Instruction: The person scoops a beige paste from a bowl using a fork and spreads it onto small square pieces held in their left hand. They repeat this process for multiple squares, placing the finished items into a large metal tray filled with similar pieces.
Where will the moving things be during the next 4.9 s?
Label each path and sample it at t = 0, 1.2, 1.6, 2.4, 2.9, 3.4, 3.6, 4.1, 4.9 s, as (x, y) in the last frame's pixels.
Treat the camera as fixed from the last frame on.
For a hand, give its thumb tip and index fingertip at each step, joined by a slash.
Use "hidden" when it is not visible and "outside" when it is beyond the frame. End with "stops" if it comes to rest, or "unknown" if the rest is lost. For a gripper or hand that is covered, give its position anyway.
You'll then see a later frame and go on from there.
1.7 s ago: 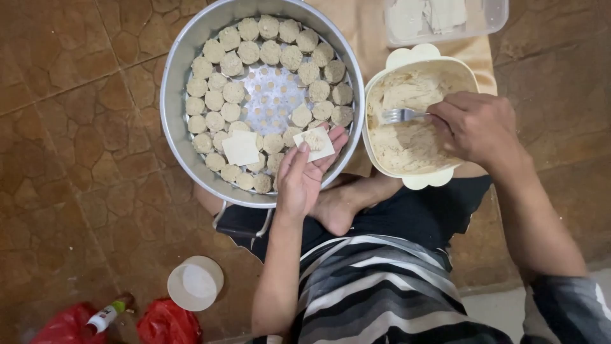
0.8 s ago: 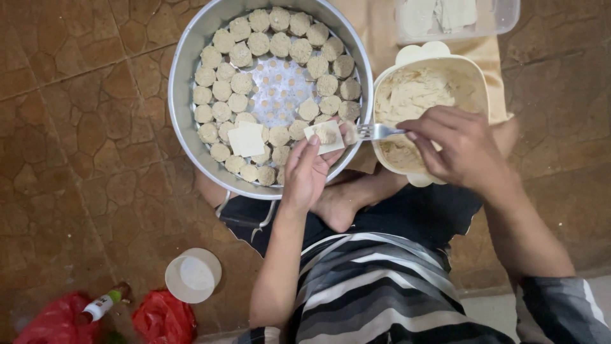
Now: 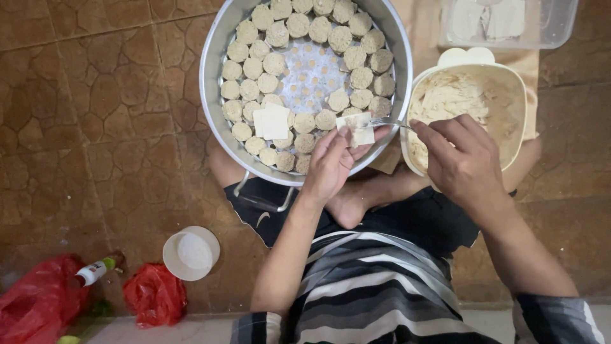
metal fork: (393, 123) (392, 158) (392, 150) (387, 150) (391, 144) (392, 150) (390, 151) (398, 123) (401, 139)
left hand: (350, 135)/(368, 126) (340, 129)/(361, 109) (339, 131)/(360, 109) (341, 125)/(362, 117) (342, 131)/(365, 111) (343, 131)/(366, 113) (342, 131)/(364, 116) (347, 135)/(367, 124) (345, 138)/(366, 117)
right hand: (434, 129)/(415, 121) (438, 158)/(405, 149) (433, 150)/(404, 142) (425, 166)/(405, 154) (427, 152)/(404, 140) (437, 154)/(407, 143) (423, 170)/(406, 153) (431, 134)/(409, 123) (440, 143)/(418, 135)

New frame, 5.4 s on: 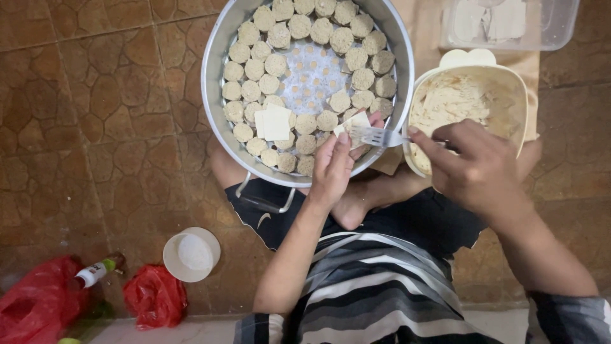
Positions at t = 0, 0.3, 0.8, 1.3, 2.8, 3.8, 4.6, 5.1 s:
metal fork: (395, 139) (393, 139) (401, 127) (391, 135) (386, 136) (394, 140) (389, 155) (385, 149)
right hand: (438, 140)/(412, 132) (439, 137)/(407, 129) (438, 132)/(418, 123) (438, 127)/(404, 124) (424, 132)/(398, 123) (434, 131)/(408, 126) (432, 148)/(402, 141) (419, 146)/(401, 137)

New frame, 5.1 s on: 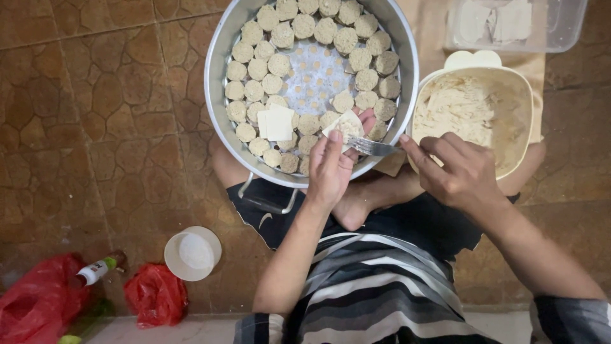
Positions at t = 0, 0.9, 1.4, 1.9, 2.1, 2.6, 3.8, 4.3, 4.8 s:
metal fork: (386, 149) (396, 135) (400, 136) (401, 129) (392, 132) (392, 132) (397, 139) (390, 142) (396, 144)
left hand: (337, 132)/(358, 110) (338, 132)/(357, 112) (337, 131)/(358, 111) (340, 133)/(360, 124) (342, 134)/(359, 108) (340, 133)/(359, 108) (341, 133)/(361, 108) (340, 133)/(356, 110) (337, 133)/(352, 107)
right hand: (420, 145)/(401, 137) (441, 140)/(411, 127) (449, 135)/(416, 127) (446, 132)/(417, 124) (436, 132)/(406, 123) (440, 129)/(408, 124) (438, 130)/(412, 125) (432, 144)/(405, 133) (436, 140)/(411, 133)

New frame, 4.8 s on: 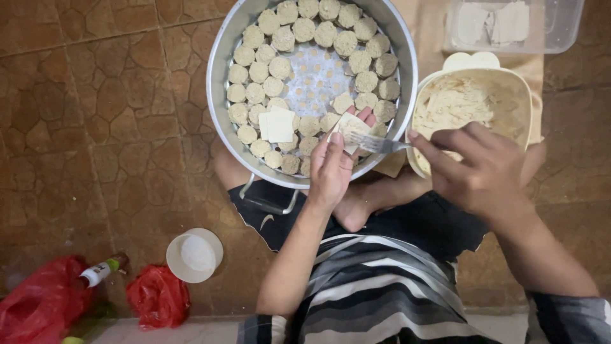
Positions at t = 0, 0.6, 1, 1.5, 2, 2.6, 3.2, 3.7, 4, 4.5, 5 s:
metal fork: (394, 146) (396, 143) (403, 133) (390, 133) (387, 137) (401, 132) (398, 134) (386, 136) (378, 134) (391, 136) (388, 142)
right hand: (433, 141)/(409, 135) (432, 135)/(413, 129) (449, 135)/(419, 130) (427, 130)/(406, 123) (432, 135)/(404, 125) (441, 133)/(419, 127) (438, 131)/(416, 126) (427, 133)/(401, 129) (410, 136)/(392, 124) (439, 133)/(405, 128) (427, 140)/(406, 133)

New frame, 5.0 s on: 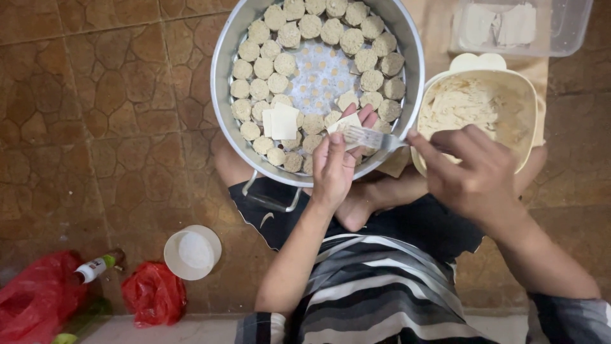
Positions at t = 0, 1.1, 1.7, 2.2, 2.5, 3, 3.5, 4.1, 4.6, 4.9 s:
metal fork: (392, 142) (403, 134) (397, 140) (397, 140) (397, 143) (400, 143) (401, 143) (397, 150) (401, 146) (399, 144)
right hand: (431, 141)/(411, 134) (452, 136)/(418, 127) (438, 146)/(413, 133) (440, 140)/(412, 133) (434, 143)/(409, 133) (439, 143)/(413, 135) (442, 146)/(416, 135) (441, 148)/(410, 141) (434, 145)/(414, 138) (435, 145)/(413, 136)

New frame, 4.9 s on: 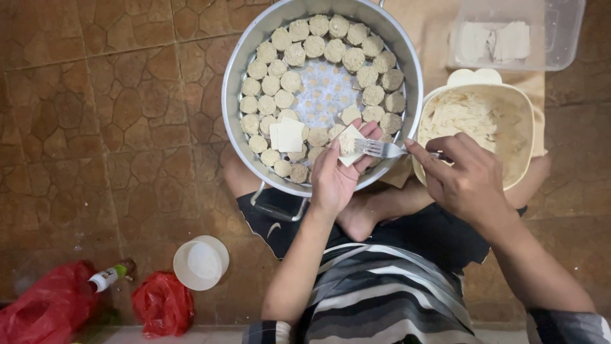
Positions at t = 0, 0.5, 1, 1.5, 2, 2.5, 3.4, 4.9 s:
metal fork: (393, 151) (397, 147) (377, 161) (372, 146) (374, 148) (388, 155) (391, 156) (389, 151)
left hand: (338, 142)/(360, 122) (343, 144)/(357, 119) (340, 141)/(343, 115) (335, 146)/(344, 120) (331, 144)/(340, 120) (339, 148)/(347, 122) (345, 143)/(368, 126) (336, 137)/(349, 121)
right hand: (428, 152)/(406, 143) (438, 150)/(412, 141) (411, 168)/(390, 155) (413, 157)/(388, 143) (420, 159)/(392, 145) (432, 159)/(401, 144) (426, 148)/(404, 143) (426, 158)/(405, 149)

